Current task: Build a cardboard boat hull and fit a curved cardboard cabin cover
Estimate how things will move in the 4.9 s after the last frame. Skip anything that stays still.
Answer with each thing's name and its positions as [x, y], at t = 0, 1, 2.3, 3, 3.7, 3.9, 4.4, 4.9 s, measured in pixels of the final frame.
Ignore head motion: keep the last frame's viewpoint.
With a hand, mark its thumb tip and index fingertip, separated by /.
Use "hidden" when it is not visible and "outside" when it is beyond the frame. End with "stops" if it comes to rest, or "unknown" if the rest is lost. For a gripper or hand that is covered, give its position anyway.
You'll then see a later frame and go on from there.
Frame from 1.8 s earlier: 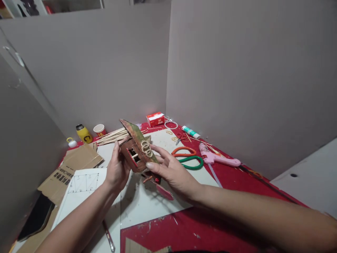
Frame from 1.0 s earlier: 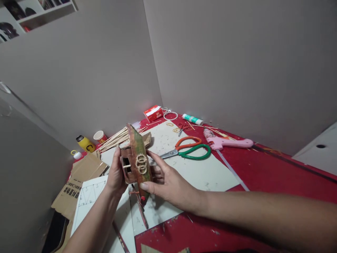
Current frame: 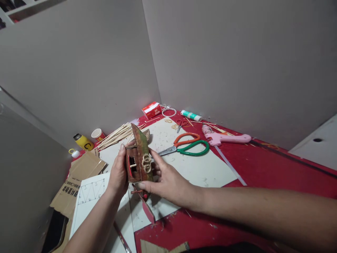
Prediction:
painted cardboard boat with cabin: [139, 162] [137, 160] [142, 139] [147, 133] [143, 136] [142, 141] [141, 141] [132, 138]
left hand: [125, 146]/[135, 141] [114, 142]/[133, 141] [108, 144]/[123, 142] [121, 147]/[119, 152] [117, 145]/[118, 144] [127, 148]/[133, 142] [128, 147]/[132, 143] [118, 143]/[123, 142]
right hand: [139, 184]/[142, 147] [148, 158]/[133, 170] [155, 138]/[151, 137] [161, 130]/[158, 131] [159, 135]/[156, 134] [156, 139]/[153, 136] [155, 140]/[152, 136] [148, 154]/[147, 152]

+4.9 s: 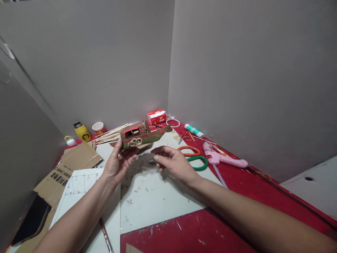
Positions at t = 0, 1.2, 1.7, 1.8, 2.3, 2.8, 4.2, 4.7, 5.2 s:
painted cardboard boat with cabin: [138, 137] [119, 127] [127, 133] [128, 133] [158, 145] [161, 146] [168, 148] [165, 155] [165, 157]
orange and green handled scissors: [191, 157] [191, 130] [173, 130] [172, 129] [175, 129] stops
left hand: [123, 138]/[128, 139] [106, 132]/[110, 130] [114, 134]/[117, 134] [115, 135]/[118, 134] [142, 151]/[146, 144] [144, 155]/[144, 148] [148, 158]/[145, 144] [144, 153]/[142, 153] [141, 153]/[140, 153]
right hand: [152, 156]/[150, 154] [197, 135]/[185, 122] [171, 131]/[170, 128] [170, 132]/[168, 129] [175, 153]/[167, 141] [177, 153]/[173, 148] [187, 140]/[172, 137] [186, 143]/[175, 141] [188, 147]/[177, 144]

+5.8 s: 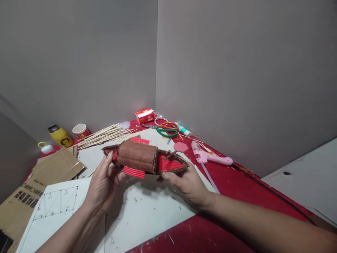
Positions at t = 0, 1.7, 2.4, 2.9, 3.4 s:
painted cardboard boat with cabin: [140, 158] hidden [149, 219] [153, 222] hidden
right hand: [160, 174]/[157, 163] [153, 176]/[148, 172] [154, 177]/[153, 174] [157, 175]/[160, 178] [191, 132]/[188, 139]

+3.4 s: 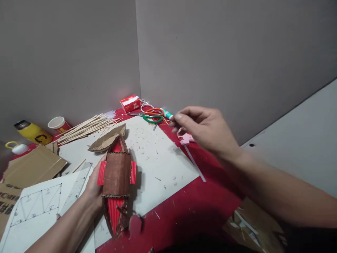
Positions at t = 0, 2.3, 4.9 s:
pink hot glue gun: [185, 138] [176, 126] [151, 191]
plain cardboard boat hull: [107, 140] [107, 140] [138, 177]
right hand: [171, 116]/[169, 123] [167, 129]/[165, 133] [150, 195]/[161, 192]

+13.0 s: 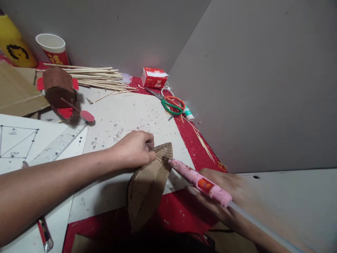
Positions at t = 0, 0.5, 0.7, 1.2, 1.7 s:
pink hot glue gun: hidden [190, 188] [184, 188] [185, 180] [208, 186]
left hand: [149, 155]/[152, 155] [149, 154]/[153, 153] [148, 156]/[152, 155] [149, 156]/[152, 155] [158, 148]/[153, 151]

